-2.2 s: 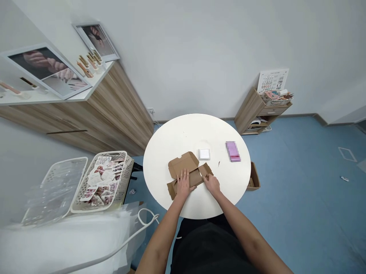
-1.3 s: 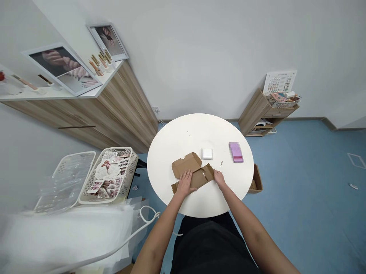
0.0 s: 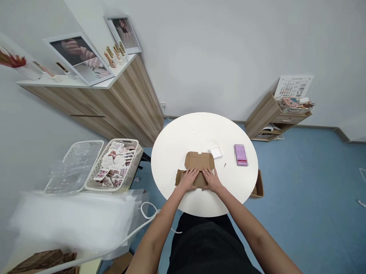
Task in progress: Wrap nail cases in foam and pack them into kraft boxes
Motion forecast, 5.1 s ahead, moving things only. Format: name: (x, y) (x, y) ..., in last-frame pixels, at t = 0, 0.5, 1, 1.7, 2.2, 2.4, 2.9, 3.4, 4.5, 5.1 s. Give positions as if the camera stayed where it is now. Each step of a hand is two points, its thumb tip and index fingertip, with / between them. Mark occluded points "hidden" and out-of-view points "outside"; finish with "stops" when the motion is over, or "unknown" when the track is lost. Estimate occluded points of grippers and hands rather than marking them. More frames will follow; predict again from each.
kraft mailer box: (199, 170) (198, 171) (198, 170) (198, 170) (198, 170) (199, 170) (198, 170) (195, 167) (195, 161) (201, 164)
foam-wrapped white nail case bundle: (216, 153) (216, 153) (216, 153) (216, 153) (216, 153) (216, 153) (216, 153) (216, 153) (214, 152) (204, 169)
left hand: (198, 187)/(200, 170) (187, 183)/(187, 182) (186, 180)/(189, 180) (185, 179)/(186, 169) (179, 178)/(181, 181) (187, 180)/(187, 179) (186, 176)/(186, 176) (195, 184)/(192, 168) (194, 178)/(190, 162) (202, 181)/(197, 162)

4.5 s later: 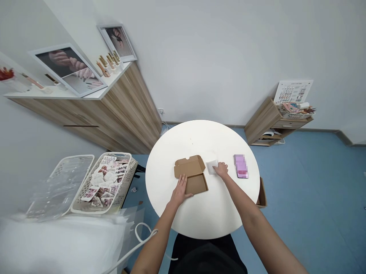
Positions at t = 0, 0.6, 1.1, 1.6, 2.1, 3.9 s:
kraft mailer box: (192, 175) (199, 179) (201, 177) (202, 179) (203, 189) (201, 191)
foam-wrapped white nail case bundle: (212, 167) (201, 185) (201, 187) (200, 189) (200, 189) hidden
left hand: (192, 194)/(188, 175) (200, 197)/(195, 176) (199, 195)/(197, 179) (188, 168)/(186, 164) (190, 184)/(192, 178) unknown
right hand: (214, 167)/(217, 166) (203, 187)/(207, 184) unknown

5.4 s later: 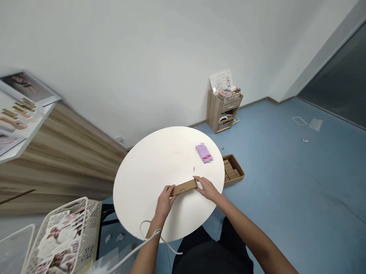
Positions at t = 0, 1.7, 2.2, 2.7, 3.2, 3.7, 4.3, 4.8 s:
kraft mailer box: (184, 187) (236, 165) (236, 161) (236, 161) hidden hidden hidden hidden
left hand: (176, 193)/(177, 185) (232, 176)/(228, 168) (232, 175)/(228, 169) (243, 161)/(243, 159) (224, 203)/(214, 198) (218, 229)/(213, 216) outside outside
right hand: (198, 188)/(194, 178) (232, 161)/(230, 160) (235, 165)/(234, 165) (247, 160)/(245, 162) (239, 175)/(236, 178) (211, 208)/(202, 205) (98, 266)/(99, 260) outside

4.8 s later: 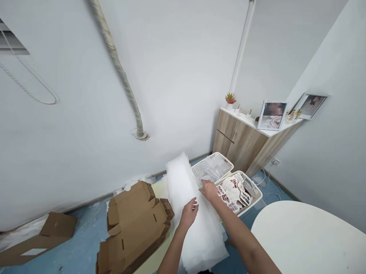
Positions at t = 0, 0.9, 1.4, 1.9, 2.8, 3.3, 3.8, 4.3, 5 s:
clear hinged plastic nail case: hidden (236, 216) outside outside outside outside outside stops
card of pink press-on nails: hidden hidden hidden hidden hidden hidden hidden (220, 190) (282, 233)
left hand: (198, 205)/(198, 198) (232, 207)/(236, 204) outside outside outside outside (233, 224)/(233, 211) (226, 226)/(226, 210) (246, 239)/(248, 221)
right hand: (201, 188)/(201, 183) (239, 228)/(239, 217) outside outside outside outside (268, 233)/(267, 224) (218, 195)/(220, 188) (289, 240)/(282, 236)

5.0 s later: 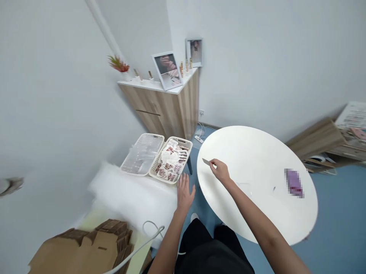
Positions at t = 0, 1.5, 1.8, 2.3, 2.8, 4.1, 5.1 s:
clear hinged plastic nail case: (242, 190) (240, 186) (238, 186) (237, 187) (237, 187) (246, 172) (246, 172)
card of pink press-on nails: (207, 162) (247, 183) stops
thin white foam sheet: (136, 199) (136, 199) (136, 199) (136, 199) (136, 199) (136, 199) (137, 208)
left hand: (192, 185)/(188, 173) (232, 194)/(233, 181) (231, 196)/(232, 183) (231, 201)/(237, 191) (231, 193)/(236, 184) (165, 221)/(159, 212) (164, 210)/(168, 199)
right hand: (211, 163)/(208, 164) (250, 188)/(248, 183) (249, 181)/(244, 178) (241, 200)/(235, 190) (238, 193)/(236, 182) (181, 202)/(174, 196) (180, 188)/(170, 189)

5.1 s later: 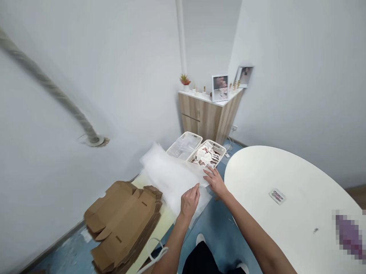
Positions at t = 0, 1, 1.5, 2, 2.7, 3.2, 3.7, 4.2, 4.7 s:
clear hinged plastic nail case: (277, 196) (277, 196) (277, 196) (296, 192) (308, 201) (352, 224) (352, 224) (352, 224) (358, 225)
card of pink press-on nails: (277, 196) (277, 196) (277, 196) (304, 190) (284, 205) (280, 210) (276, 214) (272, 218) hidden
thin white foam sheet: (176, 181) (253, 205) (260, 207) (269, 212) (270, 206) (274, 209) (277, 214) (274, 206) (275, 203)
left hand: (197, 190)/(200, 183) (257, 210)/(248, 201) (263, 215)/(257, 195) (262, 209)/(262, 189) (260, 219)/(262, 204) (260, 222)/(263, 225) (259, 236)/(267, 234) (262, 213)/(264, 208) (262, 222)/(270, 212)
right hand: (210, 180)/(202, 178) (288, 251)/(277, 229) (292, 212)/(289, 198) (287, 199)/(291, 189) (274, 214)/(272, 199) (278, 236)/(277, 224) (291, 243)/(286, 246) (283, 219)/(283, 222) (283, 221)/(279, 213)

